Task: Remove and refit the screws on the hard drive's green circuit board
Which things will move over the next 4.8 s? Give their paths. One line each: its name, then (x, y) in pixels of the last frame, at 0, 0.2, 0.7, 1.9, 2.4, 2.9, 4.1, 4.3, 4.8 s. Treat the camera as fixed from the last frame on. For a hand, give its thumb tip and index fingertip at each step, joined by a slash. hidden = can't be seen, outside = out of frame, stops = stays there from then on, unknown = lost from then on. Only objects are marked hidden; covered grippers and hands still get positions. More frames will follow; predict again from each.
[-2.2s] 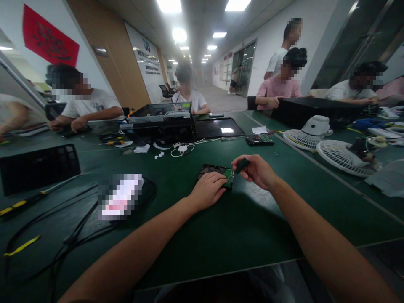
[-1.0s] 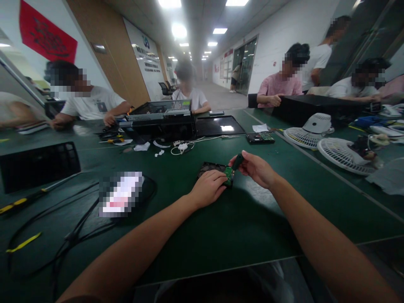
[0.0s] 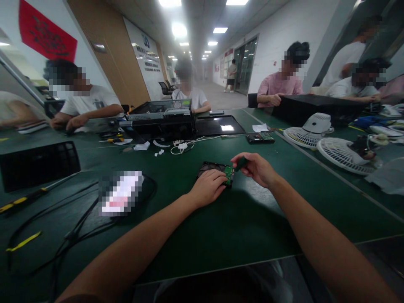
dark green-handled screwdriver: (240, 164) (241, 164) (240, 164) (237, 163) (239, 159) (281, 147) (259, 157) (236, 168) (232, 174)
left hand: (224, 187)/(229, 181) (224, 186)/(228, 181) (225, 186)/(229, 181) (225, 186)/(228, 181) (225, 186)/(229, 180) (225, 186)/(228, 180) (219, 185)/(207, 158) stops
right hand: (244, 154)/(233, 160) (245, 153)/(234, 159) (244, 152)/(236, 161) (241, 151)/(232, 158) (234, 161)/(236, 159) (273, 145)/(272, 143) (253, 159)/(254, 160) (229, 172)/(229, 172) (226, 179)/(226, 179)

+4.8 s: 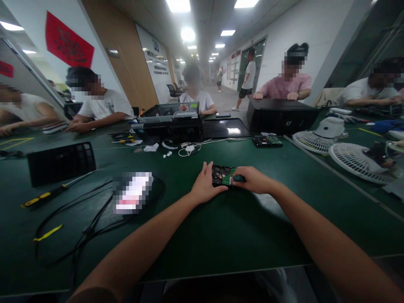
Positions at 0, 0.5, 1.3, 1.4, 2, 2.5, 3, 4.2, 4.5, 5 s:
dark green-handled screwdriver: (240, 178) (239, 179) (251, 166) (251, 164) (256, 155) (250, 159) (248, 160) (242, 163) (244, 163) (246, 161)
left hand: (227, 188)/(213, 162) (226, 187)/(213, 162) (216, 164)/(207, 156) (217, 165)/(206, 158) (224, 199)/(233, 172) (229, 195)/(233, 176) stops
right hand: (233, 184)/(233, 183) (232, 183)/(232, 183) (241, 173)/(240, 167) (241, 172)/(241, 165) (251, 151)/(250, 147) (243, 157)/(246, 157) (242, 159)/(245, 159) (247, 152)/(238, 157) (247, 152)/(240, 157) (251, 151)/(241, 157)

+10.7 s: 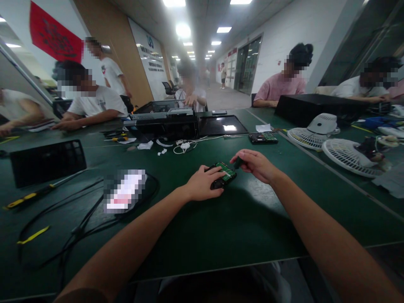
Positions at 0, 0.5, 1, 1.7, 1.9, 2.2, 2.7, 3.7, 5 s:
right hand: (238, 154)/(236, 160) (242, 153)/(239, 162) (243, 147)/(237, 158) (244, 154)/(235, 160) (245, 153)/(238, 159) (243, 152)/(234, 154) (242, 152)/(240, 155) (246, 152)/(237, 157) (241, 152)/(235, 155)

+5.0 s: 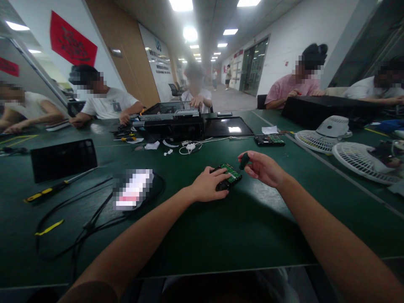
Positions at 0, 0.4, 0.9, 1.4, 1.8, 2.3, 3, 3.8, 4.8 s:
right hand: (248, 154)/(241, 157) (250, 150)/(250, 155) (251, 153)/(243, 157) (250, 152)/(244, 159) (250, 149)/(241, 153) (249, 151)/(242, 157) (249, 151)/(244, 155) (252, 152)/(245, 157) (253, 146)/(245, 158)

